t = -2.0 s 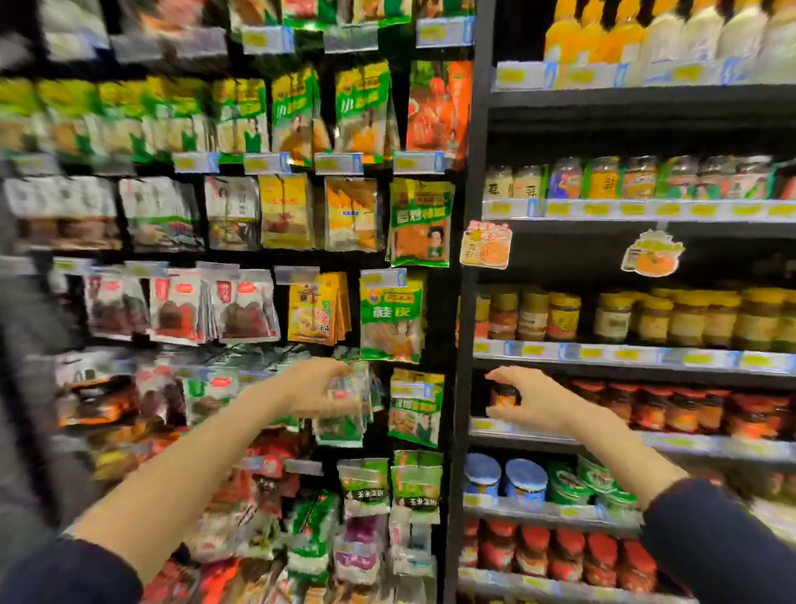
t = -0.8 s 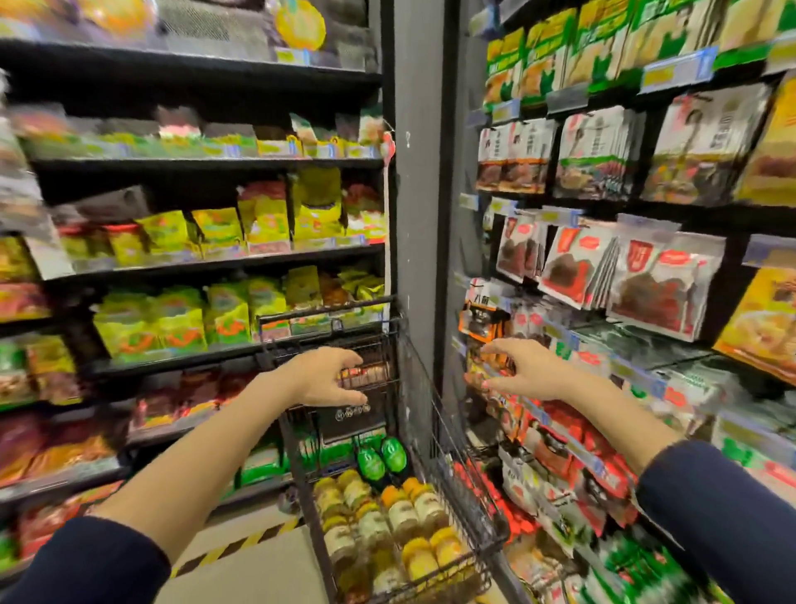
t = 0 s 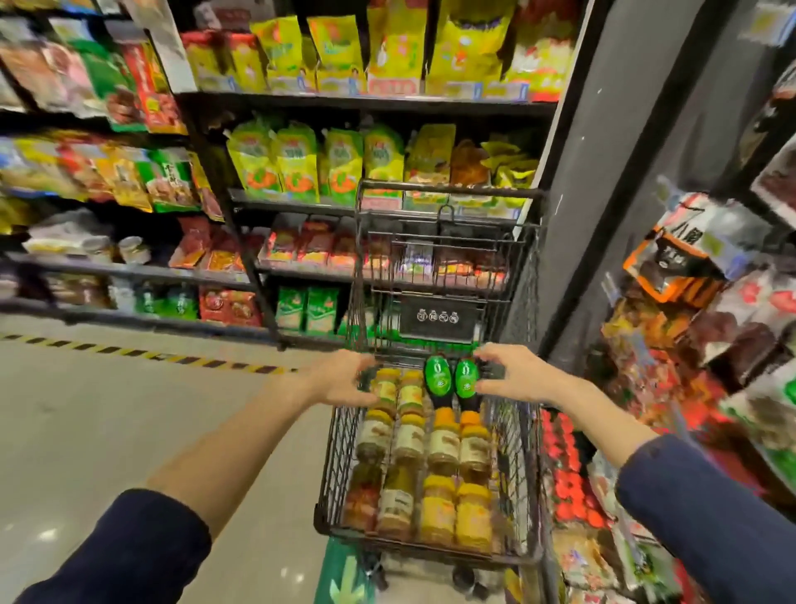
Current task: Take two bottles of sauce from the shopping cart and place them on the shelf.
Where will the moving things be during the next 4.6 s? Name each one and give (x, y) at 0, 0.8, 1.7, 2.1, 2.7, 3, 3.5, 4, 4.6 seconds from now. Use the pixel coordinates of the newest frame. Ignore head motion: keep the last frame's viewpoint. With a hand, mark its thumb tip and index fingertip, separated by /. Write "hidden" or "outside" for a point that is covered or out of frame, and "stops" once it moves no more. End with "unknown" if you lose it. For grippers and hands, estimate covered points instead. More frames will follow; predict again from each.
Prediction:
gold-lidded sauce jar with red label: (362, 498) (362, 498) (369, 493) (375, 466) (374, 445) (374, 443) (437, 383) (708, 451) hidden
gold-lidded sauce jar with white label: (397, 501) (397, 501) (397, 501) (400, 493) (401, 497) (401, 482) (488, 402) outside hidden
left hand: (381, 394)/(375, 355) (379, 485)/(371, 484) (385, 507)/(355, 462) (396, 476)/(367, 441) (388, 452)/(376, 409) (388, 454)/(376, 407) (452, 395)/(438, 332) (718, 513)/(789, 363) unknown
right hand: (469, 388)/(470, 351) (419, 475)/(425, 459) (406, 509)/(411, 485) (397, 515)/(408, 494) (380, 511)/(399, 499) (377, 498)/(394, 479) (472, 421)/(499, 381) outside unknown

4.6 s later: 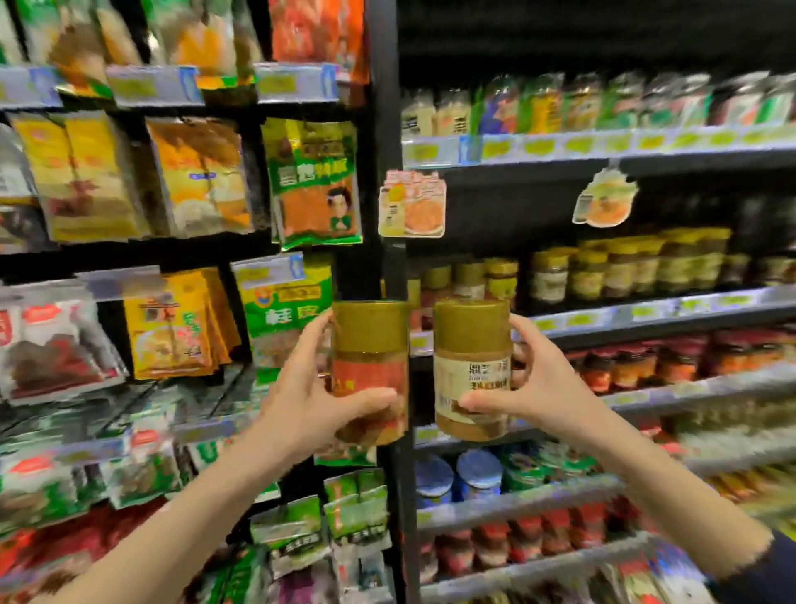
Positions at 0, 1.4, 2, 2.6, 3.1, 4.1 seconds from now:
gold-lidded sauce jar with red label: (369, 372) (441, 305) (427, 317) stops
gold-lidded sauce jar with white label: (471, 370) (514, 277) (498, 286) (496, 286) (499, 286) (485, 300)
left hand: (413, 399)/(358, 302) (481, 304)/(434, 265) (470, 315)/(423, 276) (473, 294)/(435, 254) (513, 266)/(477, 248) (495, 288)/(472, 261)
right hand: (467, 403)/(486, 313) (509, 295)/(513, 248) (496, 303)/(495, 267) (491, 303)/(493, 264) (492, 302)/(503, 268) (536, 359)/(528, 323)

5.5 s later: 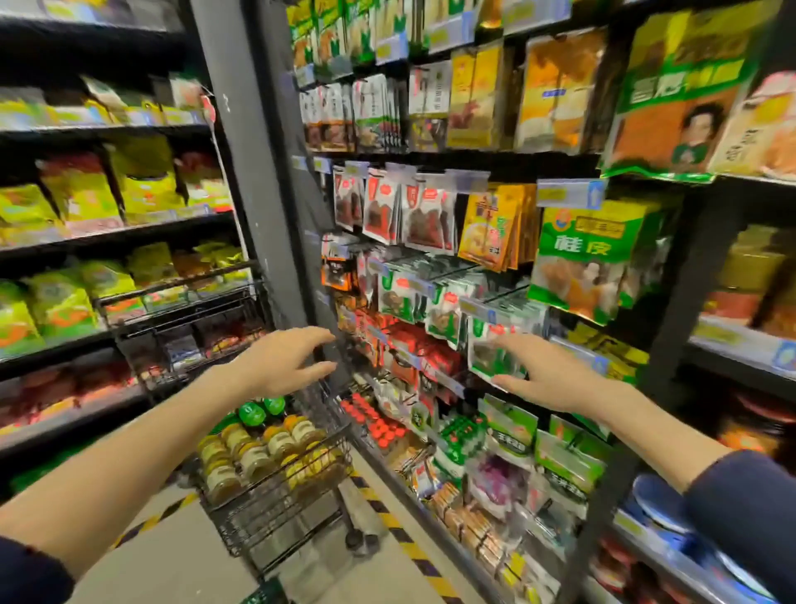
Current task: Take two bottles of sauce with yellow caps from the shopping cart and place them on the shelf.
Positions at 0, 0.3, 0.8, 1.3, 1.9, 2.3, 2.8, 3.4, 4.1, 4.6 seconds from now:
yellow-capped sauce jar with yellow label: (296, 472) (296, 472) (296, 472) (296, 472) (296, 472) (296, 472) (297, 476) (272, 447) (261, 437) (260, 390)
yellow-capped sauce jar with yellow label: (321, 458) (321, 458) (321, 458) (321, 458) (321, 458) (321, 458) (317, 461) (328, 475) (322, 475) (300, 396)
left hand: (331, 363)/(330, 332) (219, 372)/(216, 337) (197, 366)/(186, 344) (235, 392)/(219, 385) (281, 442)/(265, 454) (301, 466)/(282, 486) (305, 474)/(296, 485) (283, 448)/(281, 445) (271, 437)/(268, 437) (271, 390)/(259, 391)
right hand: (482, 374)/(481, 336) (364, 358)/(364, 326) (292, 337)/(285, 315) (294, 351)/(285, 338) (294, 407)/(292, 400) (301, 428)/(303, 419) (302, 446)/(306, 434) (317, 462)/(325, 453) (302, 471)/(319, 465) (286, 394)/(295, 389)

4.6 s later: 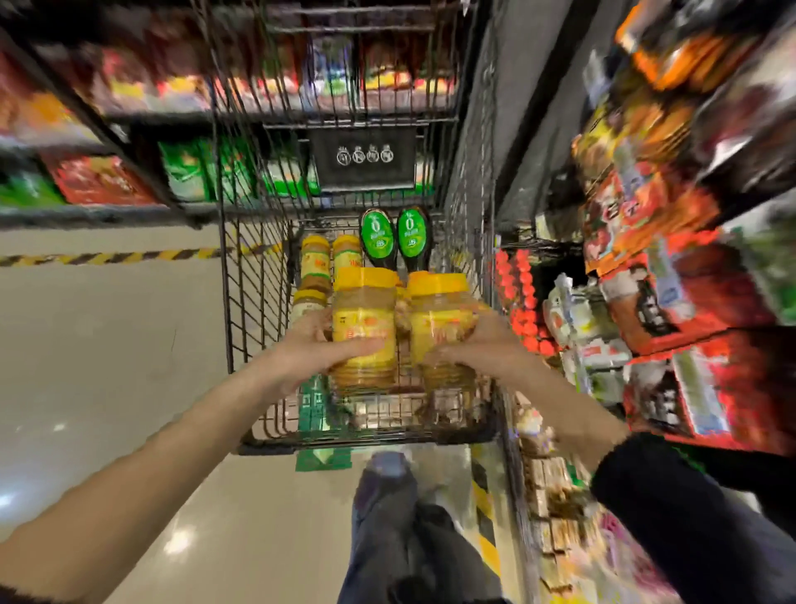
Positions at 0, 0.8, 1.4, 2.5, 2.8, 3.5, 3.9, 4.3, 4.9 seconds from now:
yellow-capped sauce jar with yellow label: (364, 329) (698, 291) hidden hidden hidden hidden hidden hidden hidden
yellow-capped sauce jar with yellow label: (440, 330) outside hidden hidden hidden hidden hidden hidden hidden
left hand: (383, 346)/(364, 321) (643, 373)/(696, 254) unknown
right hand: (409, 360)/(437, 319) outside unknown

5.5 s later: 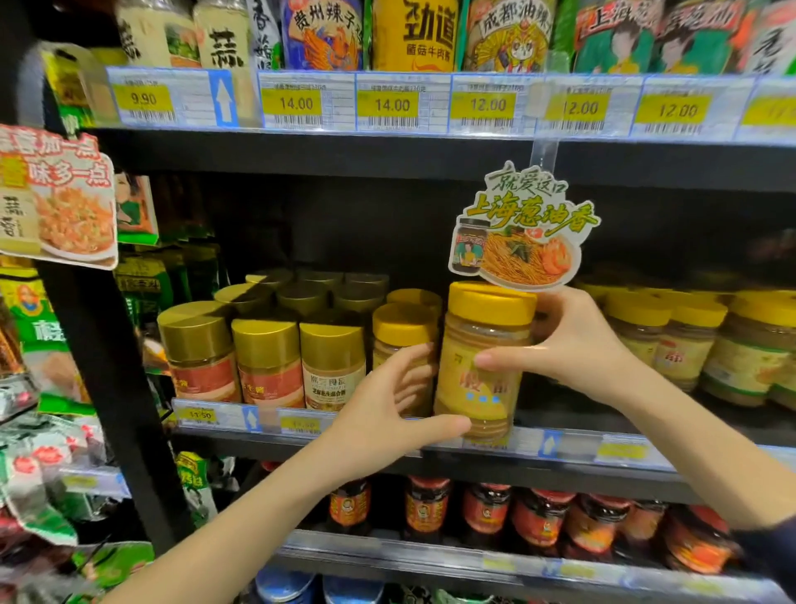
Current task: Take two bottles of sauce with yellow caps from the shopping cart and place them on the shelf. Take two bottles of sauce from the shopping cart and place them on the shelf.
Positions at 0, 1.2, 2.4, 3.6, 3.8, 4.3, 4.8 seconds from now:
left hand: (470, 424)/(446, 344) (404, 493)/(409, 399) outside unknown
right hand: (478, 359)/(474, 291) (469, 378)/(474, 305) outside/(118, 584) outside outside outside outside

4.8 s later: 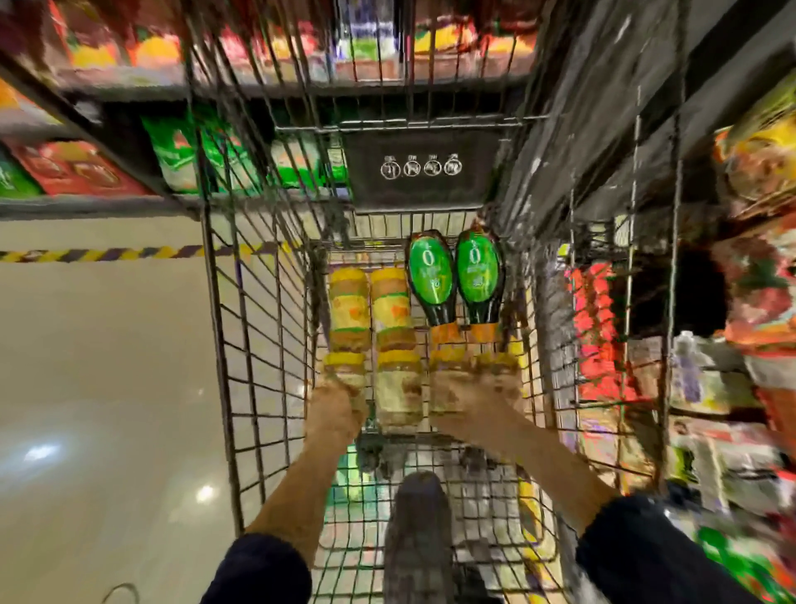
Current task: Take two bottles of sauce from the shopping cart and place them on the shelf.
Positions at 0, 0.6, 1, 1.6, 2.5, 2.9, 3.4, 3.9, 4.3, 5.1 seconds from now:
yellow-capped sesame paste jar with cream label: (343, 382) (345, 384) (345, 380) (317, 371) hidden hidden hidden hidden hidden hidden
left hand: (356, 407)/(342, 397) (375, 405)/(343, 388) (371, 412)/(349, 368) (341, 406)/(323, 345) unknown
right hand: (423, 414)/(424, 381) (414, 418)/(420, 389) (404, 406)/(415, 406) (363, 415)/(375, 404) unknown

